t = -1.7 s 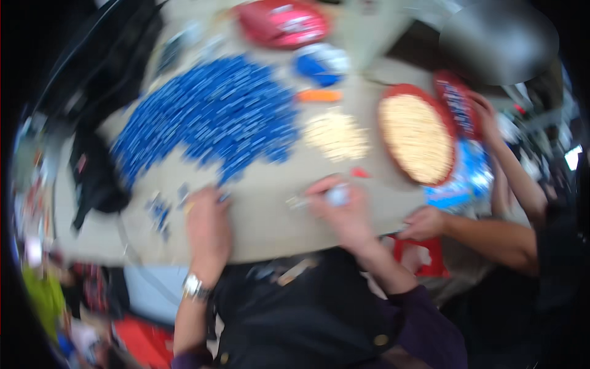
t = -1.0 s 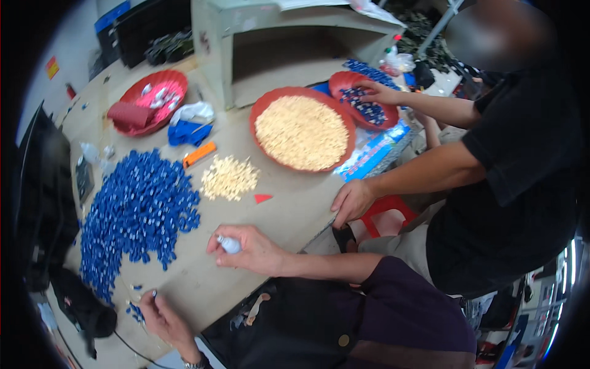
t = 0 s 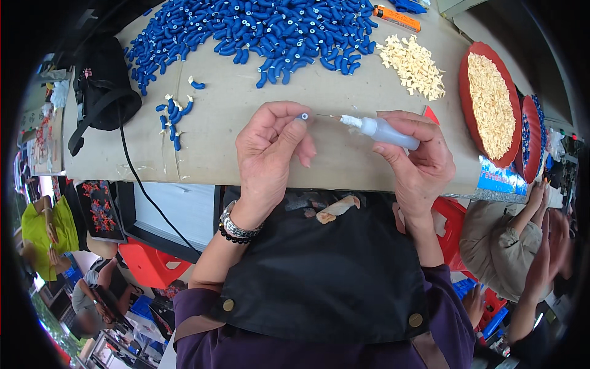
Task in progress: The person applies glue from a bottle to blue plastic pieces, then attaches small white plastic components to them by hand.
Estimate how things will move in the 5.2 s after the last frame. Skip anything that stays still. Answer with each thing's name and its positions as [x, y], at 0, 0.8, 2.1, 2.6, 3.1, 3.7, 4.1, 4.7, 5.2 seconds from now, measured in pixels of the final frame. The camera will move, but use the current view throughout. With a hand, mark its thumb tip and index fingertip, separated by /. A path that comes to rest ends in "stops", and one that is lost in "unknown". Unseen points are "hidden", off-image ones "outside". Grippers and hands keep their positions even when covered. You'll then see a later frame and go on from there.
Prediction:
small glue bottle with needle tip: [385, 132] [386, 127] [384, 136] [377, 135] [376, 136] [376, 138] [441, 130] [431, 147] [425, 98]
right hand: [379, 142]/[393, 124] [382, 138]/[395, 117] [375, 147]/[393, 130] [368, 146]/[386, 129] [366, 147]/[384, 130] [368, 147]/[387, 131] [413, 129]/[427, 106] [409, 143]/[411, 133] [418, 98]/[421, 89]

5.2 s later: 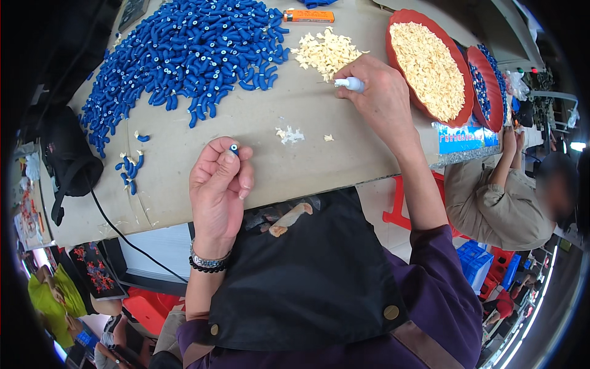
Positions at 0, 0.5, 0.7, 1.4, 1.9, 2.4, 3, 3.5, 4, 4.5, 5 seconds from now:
small glue bottle with needle tip: [354, 85] [361, 84] [330, 114] [289, 135] [287, 137] [287, 141] [287, 143] [286, 142] [304, 144] [301, 154] [311, 83]
curved blue plastic piece: [234, 149] [235, 148] [236, 149] [239, 154] [239, 158] [244, 161] [248, 160] [248, 158] [245, 159] [245, 163] [171, 153]
small cream-white plastic component: hidden hidden [278, 132] [250, 154] [251, 155] [253, 156] [253, 156] [252, 155] [261, 164] [259, 167] [177, 143]
left hand: [229, 153]/[234, 143] [234, 149]/[238, 141] [237, 149]/[241, 140] [241, 155]/[242, 144] [244, 158]/[243, 148] [247, 164]/[239, 158] [248, 163]/[242, 163] [247, 160]/[242, 155] [247, 159]/[245, 143] [252, 164]/[247, 150] [180, 156]/[173, 153]
right hand: [347, 87]/[347, 77] [337, 82]/[339, 77] [292, 126]/[294, 122] [259, 144]/[262, 150] [261, 147]/[263, 152] [260, 147]/[265, 153] [260, 147]/[268, 156] [261, 146]/[266, 155] [266, 159]/[270, 151] [263, 162]/[269, 154] [290, 90]/[286, 75]

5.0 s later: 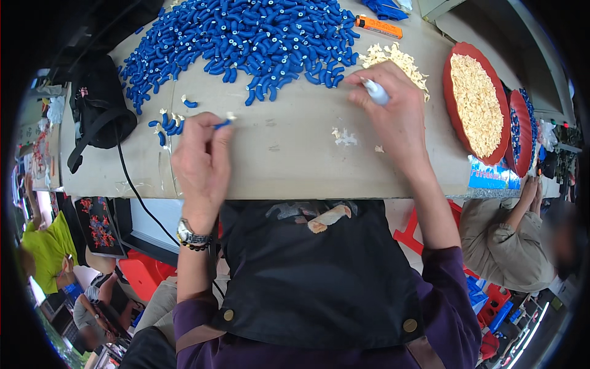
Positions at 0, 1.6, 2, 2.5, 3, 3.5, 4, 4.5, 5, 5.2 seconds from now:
small glue bottle with needle tip: [376, 92] [374, 141] [364, 143] [362, 144] [412, 118] [403, 91] [407, 90] [394, 93] [385, 126] [363, 134]
curved blue plastic piece: [221, 125] [194, 122] stops
curved blue plastic piece: [338, 80] [292, 136] [295, 135] [295, 138] [294, 136] [293, 138] [295, 136] [298, 136] [300, 137] [301, 139]
small cream-white plastic component: [230, 116] [196, 112] stops
small cream-white plastic component: hidden hidden hidden hidden hidden hidden hidden hidden [336, 130] [316, 143]
left hand: [227, 130]/[221, 126] [286, 137]/[296, 133] [289, 137]/[298, 131] stops
right hand: [354, 93]/[354, 79] [366, 149]/[381, 126] [375, 150]/[370, 134] [359, 152]/[368, 136] [398, 127]/[408, 97] [394, 92]/[396, 86] [394, 92]/[398, 84] [397, 93]/[396, 90] [349, 126]/[349, 123] [322, 143]/[323, 135]

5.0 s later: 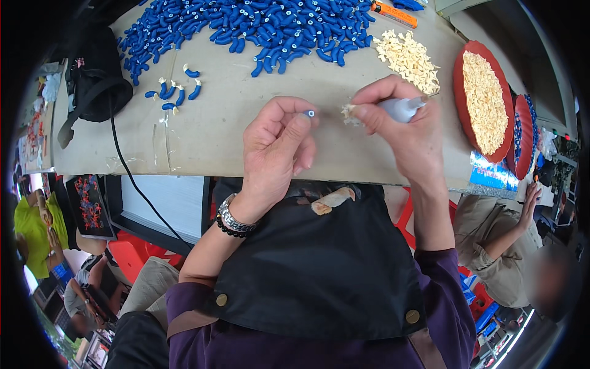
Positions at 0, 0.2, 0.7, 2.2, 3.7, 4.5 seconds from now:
small glue bottle with needle tip: [399, 110] [377, 116] [373, 112] [376, 121] [374, 124] [373, 120]
curved blue plastic piece: [309, 113] [310, 116] [313, 120] [323, 129] stops
small cream-white plastic component: [348, 109] [326, 120] [326, 120] [332, 130] stops
left hand: [305, 114]/[312, 111] [306, 116]/[312, 112] [312, 122]/[314, 115] [316, 129]/[321, 130] [311, 121]/[319, 127] [317, 131]/[318, 125]
right hand: [362, 107]/[362, 103] [333, 120]/[335, 113] [331, 121]/[338, 114] [339, 127]/[357, 116] [338, 128]/[365, 102] [337, 128]/[358, 102]

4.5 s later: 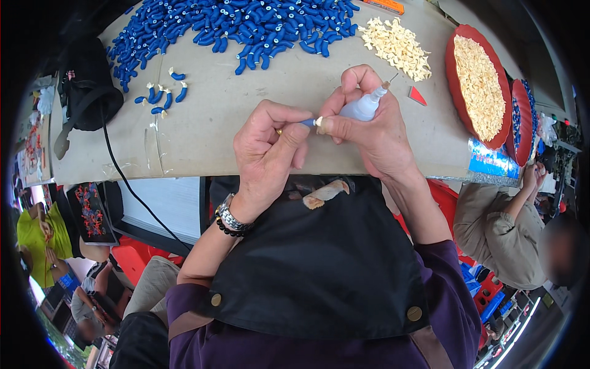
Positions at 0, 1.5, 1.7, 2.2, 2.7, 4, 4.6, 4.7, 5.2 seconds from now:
small glue bottle with needle tip: [360, 109] [376, 107] [375, 106] [369, 105] [365, 106] [345, 105] [354, 99] [357, 97] [365, 89]
curved blue plastic piece: [308, 123] [316, 117] [314, 123] [310, 121] [302, 121] [292, 123] [294, 115] [299, 114] [176, 100]
small cream-white plastic component: [319, 122] [328, 118] [326, 120] [322, 121] [317, 122] [302, 122] [304, 117] [308, 114] [175, 96]
left hand: [303, 124]/[304, 118] [318, 115]/[325, 114] [313, 118]/[319, 117] [316, 121]/[318, 117] [312, 121]/[316, 120] [293, 122]/[297, 116] [299, 118]/[304, 114] [301, 115]/[305, 110] [188, 102]/[184, 98]
right hand: [323, 120]/[344, 92] [339, 110]/[343, 110] [338, 111]/[343, 111] [333, 114]/[339, 112] [330, 113]/[336, 112] [308, 119]/[314, 119] [317, 114]/[322, 113] [323, 110]/[326, 109] [325, 93]/[322, 78]

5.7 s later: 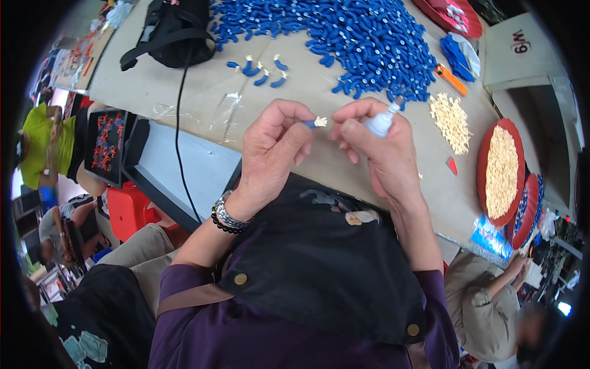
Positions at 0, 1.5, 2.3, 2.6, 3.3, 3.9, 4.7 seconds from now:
small glue bottle with needle tip: [379, 124] [425, 144] [437, 162] [423, 161] [417, 170] [415, 171] [412, 171]
curved blue plastic piece: [309, 124] [272, 99] [273, 98] [273, 98] [273, 98] [273, 98] hidden
curved blue plastic piece: [337, 88] [337, 88] [345, 92] [368, 137] [364, 140] stops
small cream-white plastic component: [321, 122] [281, 96] [287, 96] [290, 95] [290, 95] [290, 95] hidden
left hand: [307, 124]/[310, 116] [269, 103]/[270, 95] [343, 96]/[341, 91] [363, 130]/[369, 138] [356, 133]/[365, 141] stops
right hand: [346, 122]/[344, 116] [397, 131]/[395, 120] [422, 159]/[436, 139] [410, 166]/[421, 149] [410, 175]/[426, 166] [406, 176]/[423, 167] [412, 177]/[420, 166]

